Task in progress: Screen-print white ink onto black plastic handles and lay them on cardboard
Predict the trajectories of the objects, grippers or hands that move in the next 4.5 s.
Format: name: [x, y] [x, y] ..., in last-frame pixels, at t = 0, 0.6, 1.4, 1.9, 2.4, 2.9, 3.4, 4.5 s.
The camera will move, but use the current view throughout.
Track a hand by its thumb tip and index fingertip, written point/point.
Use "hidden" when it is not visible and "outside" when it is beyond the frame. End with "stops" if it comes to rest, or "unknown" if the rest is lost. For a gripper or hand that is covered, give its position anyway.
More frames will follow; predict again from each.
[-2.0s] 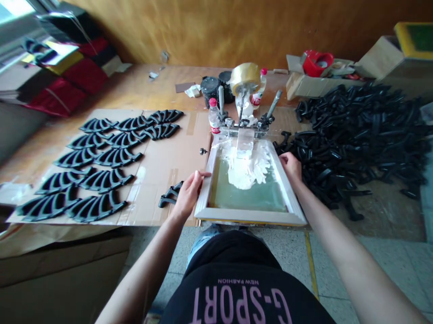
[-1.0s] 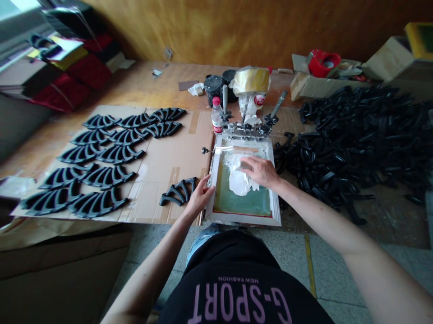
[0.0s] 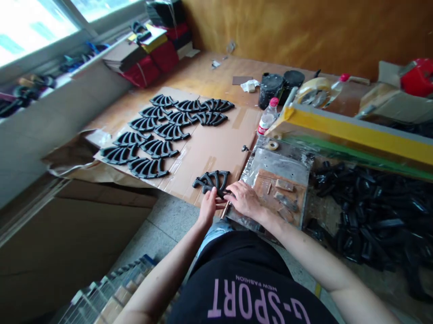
screen-printing frame with green mesh: [359, 140] [359, 140] [359, 140] [359, 140] [359, 140] [306, 142] [278, 193] [290, 195]
ink-covered squeegee: hidden [320, 126] [320, 126] [320, 126] [320, 126] [320, 126] [320, 126] [306, 159]
bunch of black plastic handles: [211, 182] [203, 167] [208, 140] [200, 123] [211, 133] stops
black plastic handle: hidden hidden hidden hidden [320, 227] [291, 194] hidden hidden
left hand: [217, 188]/[220, 195] [199, 168]/[198, 178] [213, 164]/[215, 154] [210, 147]/[205, 138] [215, 170]/[212, 167] [259, 124]/[263, 130] [255, 179]/[253, 173] [254, 171]/[253, 169]
right hand: [227, 195]/[229, 193] [212, 190]/[215, 184] [220, 189]/[222, 186] [217, 191]/[221, 187] [325, 223]/[318, 216] [293, 198]/[285, 192] [332, 183]/[327, 178] [312, 158]/[319, 144]

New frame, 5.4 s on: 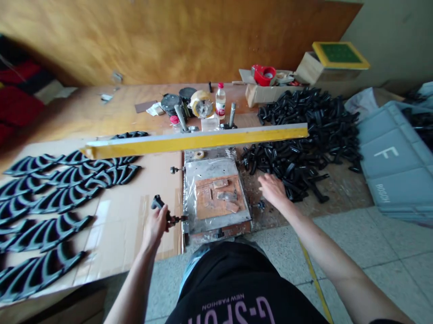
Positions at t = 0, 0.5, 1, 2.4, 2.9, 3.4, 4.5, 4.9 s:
screen-printing frame with green mesh: [206, 140] [206, 140] [212, 195] [218, 149] [205, 140] [205, 140] [217, 191] [213, 191]
ink-covered squeegee: [210, 126] [210, 126] [210, 126] [210, 126] [210, 126] [210, 126] [210, 126] [212, 181]
black plastic handle: [160, 205] [157, 214] stops
black plastic handle: hidden [229, 187] hidden [221, 190] [187, 208] [154, 219] [140, 224] [140, 224]
left hand: [175, 204]/[177, 210] [156, 177]/[161, 179] [168, 197]/[178, 191] [136, 154]/[156, 149] [188, 205]/[194, 210] [161, 215]/[163, 228] [169, 194]/[178, 190] [189, 204]/[185, 195]
right hand: [257, 190]/[255, 186] [238, 185]/[236, 181] unknown

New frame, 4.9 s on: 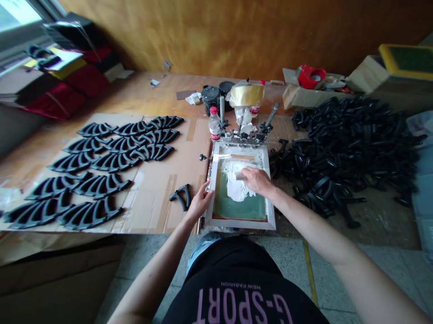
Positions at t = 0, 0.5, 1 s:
screen-printing frame with green mesh: [240, 185] [241, 186] [266, 154]
ink-covered squeegee: [244, 176] [245, 195] [250, 131]
left hand: [214, 192]/[210, 183] [214, 191]/[210, 183] [190, 141]/[207, 144]
right hand: [246, 179]/[242, 178] [245, 194]/[239, 193] [270, 160]/[271, 162]

